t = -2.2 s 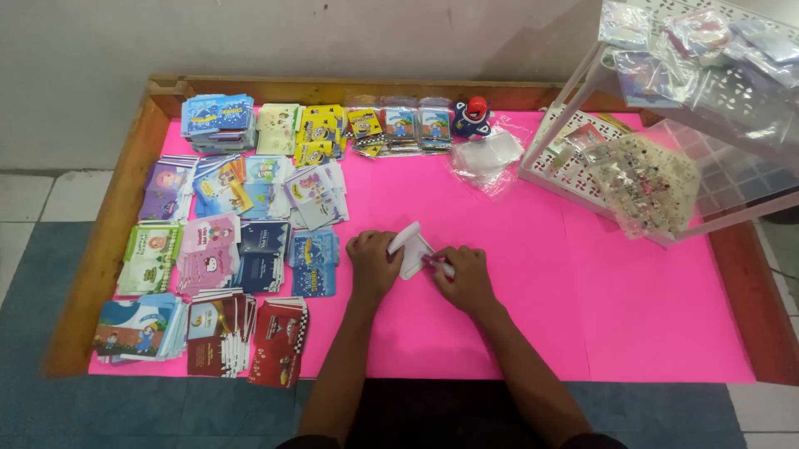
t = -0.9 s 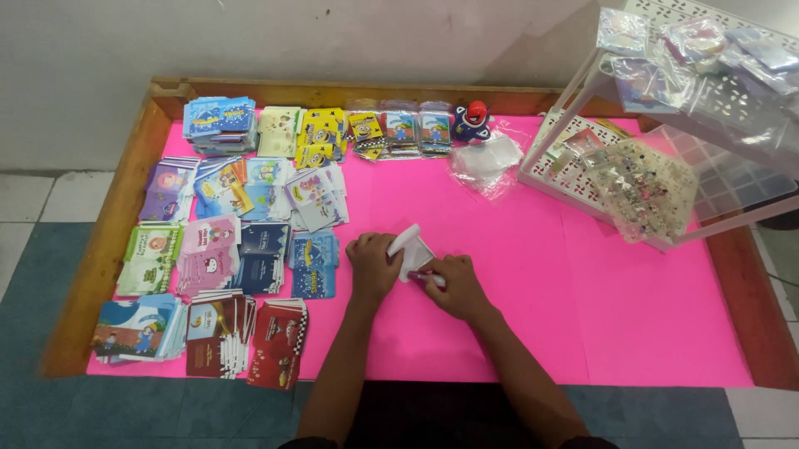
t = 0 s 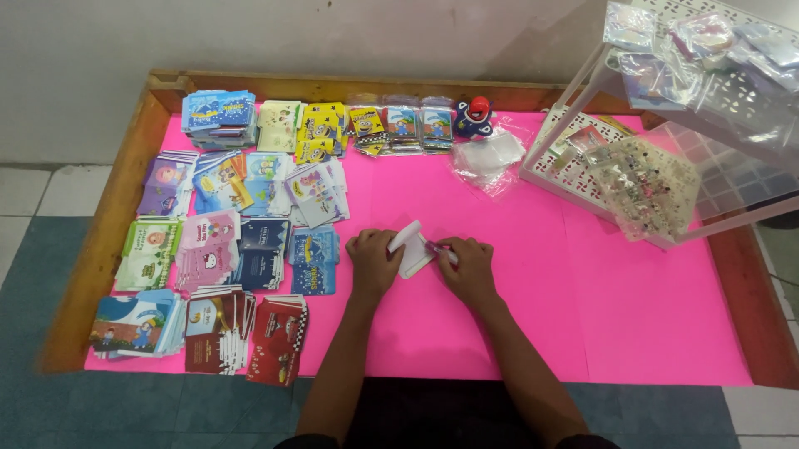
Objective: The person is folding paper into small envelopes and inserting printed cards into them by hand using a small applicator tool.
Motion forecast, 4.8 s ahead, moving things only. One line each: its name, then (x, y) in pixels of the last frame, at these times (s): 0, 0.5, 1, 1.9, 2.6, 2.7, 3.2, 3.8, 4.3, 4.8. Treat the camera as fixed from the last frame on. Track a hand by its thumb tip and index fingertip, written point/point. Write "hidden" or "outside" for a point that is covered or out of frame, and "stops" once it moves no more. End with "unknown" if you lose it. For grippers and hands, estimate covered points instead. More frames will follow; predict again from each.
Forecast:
cream printed paper envelope: (412, 248) (409, 248) (407, 248) (409, 248) (406, 247) (406, 248) (407, 248) (412, 245) (430, 265) (437, 269)
small purple glue applicator: (442, 252) (439, 250) (444, 264) (433, 274) (433, 247) (440, 254) (441, 266) (426, 270) (522, 227) (523, 231)
left hand: (401, 246)/(398, 239) (401, 247)/(391, 225) (401, 247)/(390, 223) (401, 247)/(391, 224) (400, 247)/(391, 224) (401, 247)/(392, 224) (401, 247)/(392, 224) (400, 251)/(393, 224) (411, 267)/(419, 247) (433, 278)/(429, 269)
right hand: (441, 254)/(438, 244) (440, 255)/(436, 244) (442, 266)/(438, 257) (430, 278)/(427, 270) (430, 251)/(429, 240) (435, 257)/(436, 246) (436, 270)/(434, 259) (425, 275)/(419, 263) (511, 232)/(520, 222) (507, 237)/(525, 220)

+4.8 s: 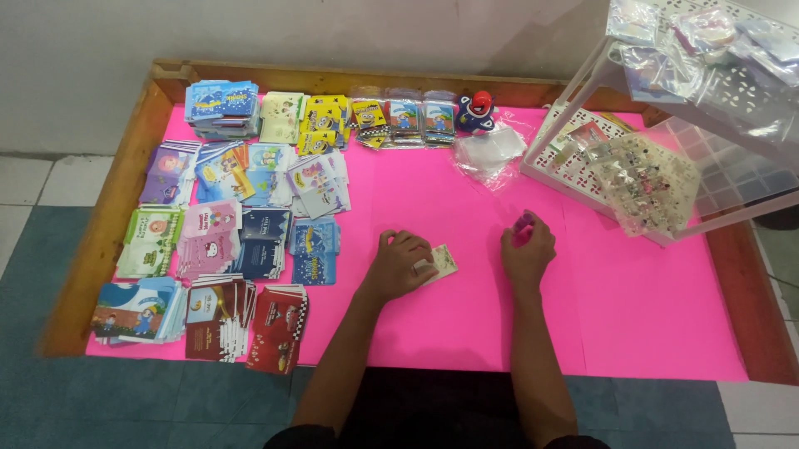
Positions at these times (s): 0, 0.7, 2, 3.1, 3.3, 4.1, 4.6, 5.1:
cream printed paper envelope: (437, 263) (426, 248) (429, 247) (428, 241) (425, 241) (419, 236) (419, 237) (426, 257)
clear plastic sleeve: hidden hidden hidden hidden hidden (473, 164) (432, 220) (418, 222)
left hand: (434, 272)/(429, 263) (416, 256)/(420, 248) (423, 264)/(424, 261) (425, 247)/(419, 264) (423, 245)/(413, 257) (419, 241)/(413, 241) (420, 241)/(418, 243) (406, 232)/(415, 228)
right hand: (508, 231)/(526, 215) (432, 258)/(431, 240) (435, 259)/(437, 236) (437, 250)/(440, 254) (433, 248)/(435, 251) (460, 177)/(458, 174) (440, 230)/(445, 215) (436, 256)/(438, 253)

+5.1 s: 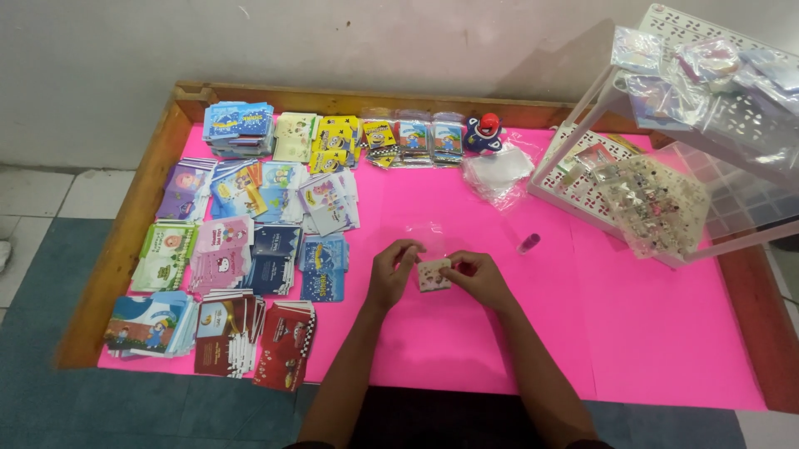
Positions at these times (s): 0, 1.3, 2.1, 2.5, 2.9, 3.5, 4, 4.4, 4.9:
cream printed paper envelope: (433, 274) (433, 284) (457, 244) (448, 250) (437, 261) (430, 279) (428, 252) (410, 194) (379, 140)
clear plastic sleeve: (426, 239) (427, 242) (428, 269) (434, 268) (434, 266) (432, 273) (429, 244) (411, 190) (379, 135)
left hand: (414, 249)/(422, 245) (428, 261)/(428, 247) (432, 262)/(437, 260) (432, 265)/(435, 263) (434, 264)/(438, 265) (432, 260)/(428, 240) (416, 249)/(416, 250) (398, 240)/(397, 229) (400, 240)/(405, 232)
right hand: (443, 273)/(445, 270) (435, 283)/(439, 281) (466, 245)/(472, 253) (453, 250)/(458, 256) (449, 253)/(451, 240) (437, 266)/(440, 261) (438, 261)/(444, 254) (421, 206)/(415, 193) (379, 162)/(379, 154)

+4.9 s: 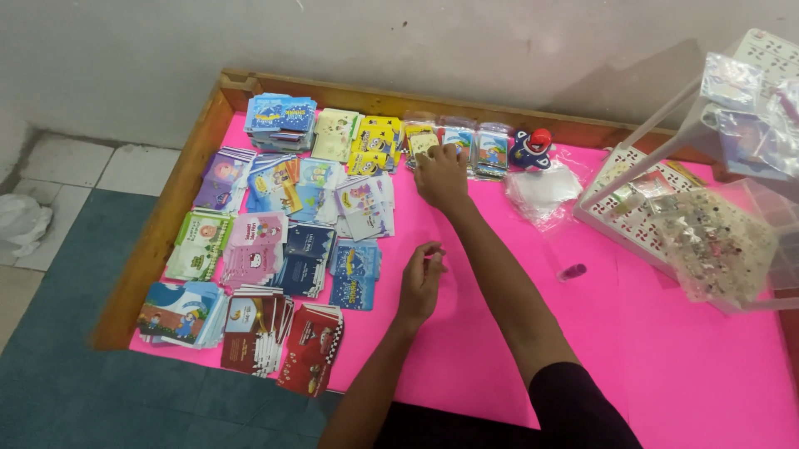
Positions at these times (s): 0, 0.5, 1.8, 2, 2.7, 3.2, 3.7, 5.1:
cream printed paper envelope: hidden hidden (340, 141) (340, 141) (345, 133) (347, 114) (476, 289) (470, 262)
left hand: (438, 255)/(443, 246) (444, 258)/(450, 249) (463, 278)/(463, 279) (459, 272)/(457, 272) (349, 163)/(342, 156) (357, 135)/(357, 141) (450, 248)/(451, 245) (454, 279)/(456, 273)
right hand: (420, 167)/(420, 158) (424, 175)/(424, 149) (468, 272)/(470, 266) (467, 274)/(469, 265) (467, 276)/(465, 268) (465, 275)/(463, 266) (489, 277)/(497, 253) (474, 285)/(479, 278)

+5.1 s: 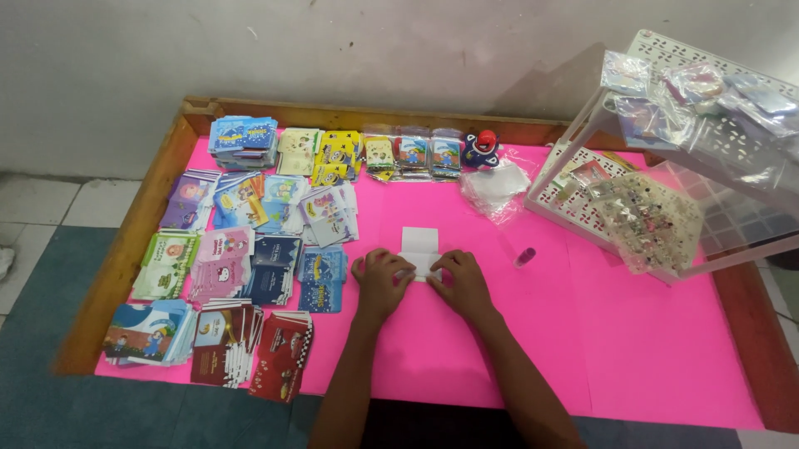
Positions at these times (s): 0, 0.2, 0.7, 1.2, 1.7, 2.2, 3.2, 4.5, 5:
cream printed paper envelope: (419, 253) (418, 254) (410, 253) (436, 259) (435, 259) (437, 262) (434, 249) (424, 252) (423, 252)
right hand: (431, 280)/(435, 272) (435, 283)/(434, 269) (447, 283)/(432, 261) (437, 282)/(435, 277) (432, 279)/(433, 272) (446, 282)/(445, 268) (441, 270)/(439, 260) (426, 277)/(418, 267) (425, 279)/(415, 268)

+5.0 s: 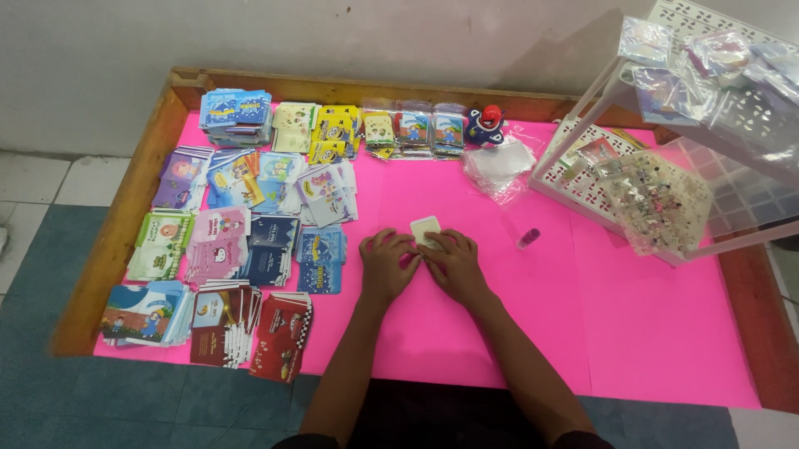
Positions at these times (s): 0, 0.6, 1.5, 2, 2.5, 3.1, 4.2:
small purple glue applicator: (529, 237) (529, 237) (529, 237) (529, 237) (529, 237) (510, 232) (439, 270)
cream printed paper envelope: (426, 234) (425, 236) (428, 237) (425, 239) (426, 269) (423, 250) (420, 248)
left hand: (420, 257)/(417, 254) (421, 254)/(415, 245) (421, 257)/(418, 246) (417, 245)/(416, 238) (418, 261)/(419, 250) (408, 248)/(404, 242) (405, 247)/(403, 244)
right hand: (427, 261)/(417, 250) (445, 253)/(440, 250) (445, 254)/(438, 217) (428, 258)/(432, 242) (436, 252)/(431, 244) (484, 238)/(518, 222) (429, 274)/(432, 267)

